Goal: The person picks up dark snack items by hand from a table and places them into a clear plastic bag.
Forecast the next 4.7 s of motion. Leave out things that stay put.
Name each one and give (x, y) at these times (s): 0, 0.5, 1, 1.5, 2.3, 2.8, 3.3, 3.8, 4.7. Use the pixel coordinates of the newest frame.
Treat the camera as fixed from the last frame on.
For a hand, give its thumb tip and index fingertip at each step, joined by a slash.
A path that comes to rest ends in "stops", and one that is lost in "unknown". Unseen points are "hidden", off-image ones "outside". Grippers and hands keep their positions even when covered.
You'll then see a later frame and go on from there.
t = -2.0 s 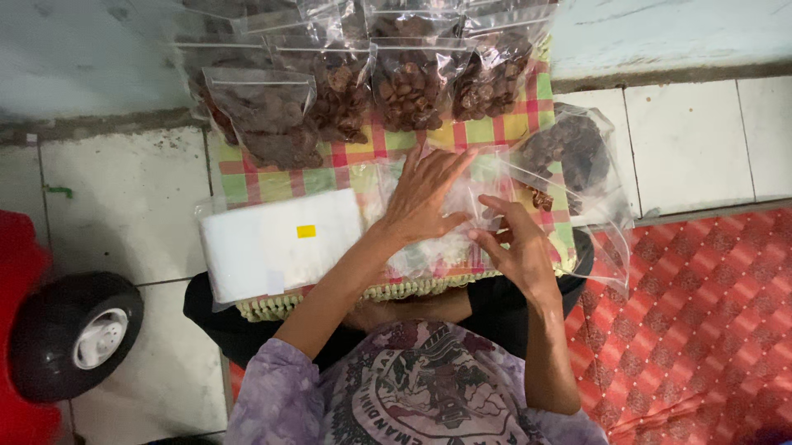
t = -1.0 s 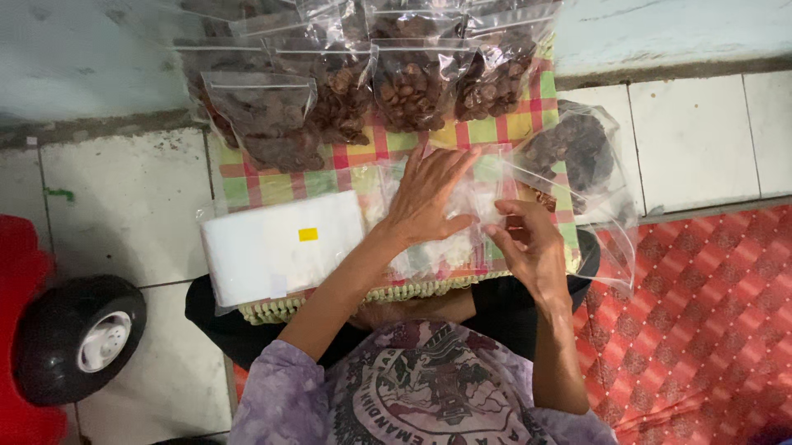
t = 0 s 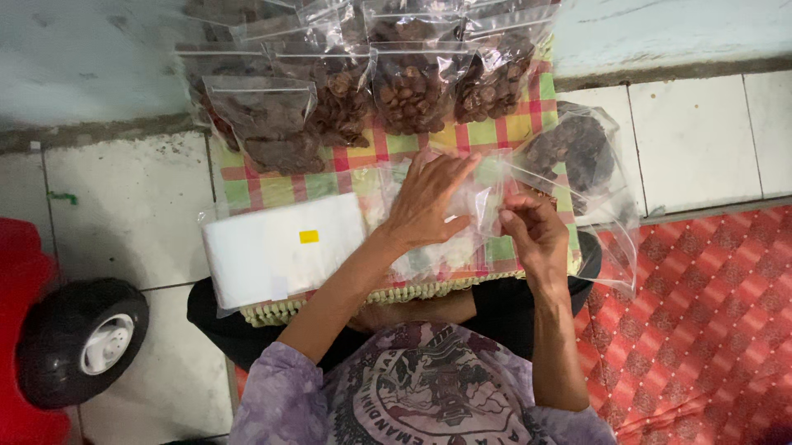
clear zip bag, nearly empty: (448, 215) (452, 210) (454, 207) (455, 211) (451, 212) (454, 209) (450, 213) (448, 216) (466, 214)
dark brown snack piece: hidden hidden hidden hidden hidden hidden hidden (405, 204) (438, 189)
left hand: (472, 218)/(481, 156) (480, 233)/(483, 162) (479, 225)/(482, 165) (484, 240)/(493, 183) (479, 238)/(492, 181) (454, 237)/(484, 173) (477, 271)/(493, 172) (466, 268)/(495, 186) (449, 250)/(461, 170)
right hand: (505, 213)/(511, 199) (511, 207)/(521, 185) (525, 206)/(524, 196) (516, 217)/(517, 212) (489, 256)/(477, 223) (473, 245)/(464, 207) (473, 240)/(460, 230) (468, 245)/(465, 262) (487, 234)/(475, 218)

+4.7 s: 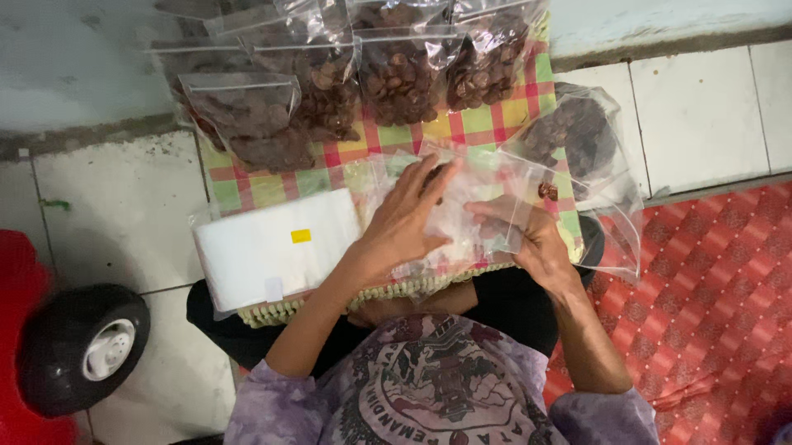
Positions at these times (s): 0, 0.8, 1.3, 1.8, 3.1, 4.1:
clear zip bag, nearly empty: (463, 208) (448, 214) (442, 212) (439, 208) (449, 208) (450, 206)
left hand: (446, 245)/(456, 162) (457, 257)/(483, 172) (452, 239)/(464, 171) (456, 236)/(450, 171) (471, 220)/(465, 157) (470, 217)/(467, 158)
right hand: (485, 228)/(472, 212) (469, 246)/(459, 227) (478, 272)/(456, 223) (474, 224)/(462, 191) (538, 189)/(540, 193) (535, 212)/(545, 195)

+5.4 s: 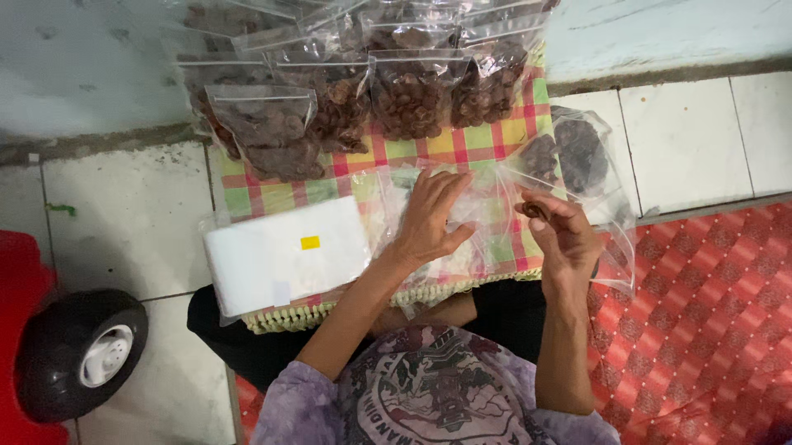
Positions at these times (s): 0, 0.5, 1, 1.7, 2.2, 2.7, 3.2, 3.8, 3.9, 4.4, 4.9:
dark brown snack piece: (533, 211) (516, 208) (527, 206) (511, 210) hidden hidden hidden hidden hidden hidden hidden
left hand: (475, 226)/(472, 178) (485, 236)/(476, 177) (488, 240)/(489, 189) stops
right hand: (532, 217)/(540, 198) (520, 217)/(519, 197) (531, 216)/(531, 197) (518, 215)/(512, 197) (519, 215)/(514, 195) (554, 210)/(563, 207) (547, 215)/(555, 205) (561, 210)/(564, 191) (562, 211)/(567, 211) (553, 221)/(557, 208) (544, 217)/(545, 204)

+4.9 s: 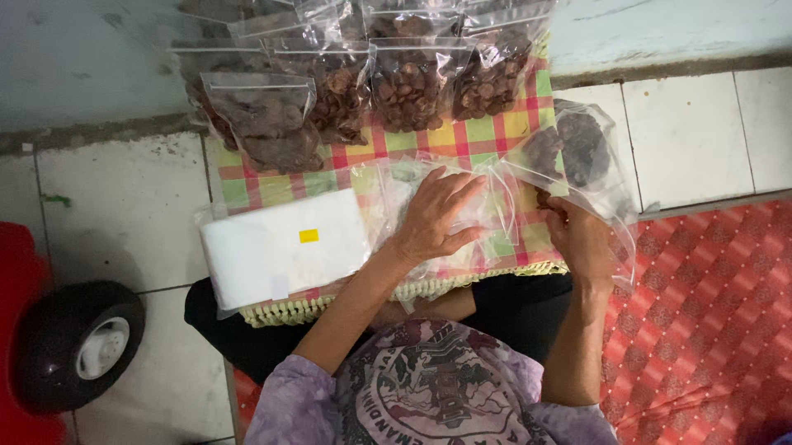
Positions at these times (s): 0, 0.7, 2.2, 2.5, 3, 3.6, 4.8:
dark brown snack piece: (543, 199) (544, 198) (513, 207) (511, 205) hidden hidden hidden
right hand: (546, 212)/(547, 199) (550, 211)/(547, 200) (521, 205)/(513, 196) (516, 206)/(512, 202) (516, 209)/(511, 205) (562, 211)/(559, 212) (548, 212)/(557, 201)

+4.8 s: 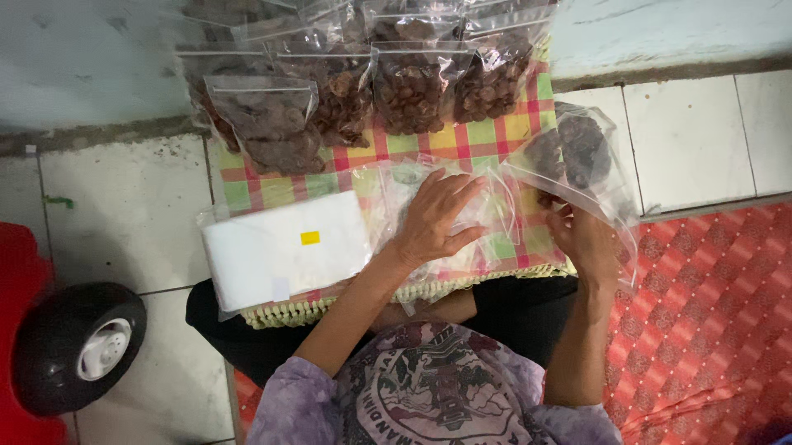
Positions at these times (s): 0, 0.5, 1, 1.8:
right hand: (549, 214)/(559, 203) (545, 210)/(545, 191) (547, 216)/(547, 198) (551, 211)/(555, 206)

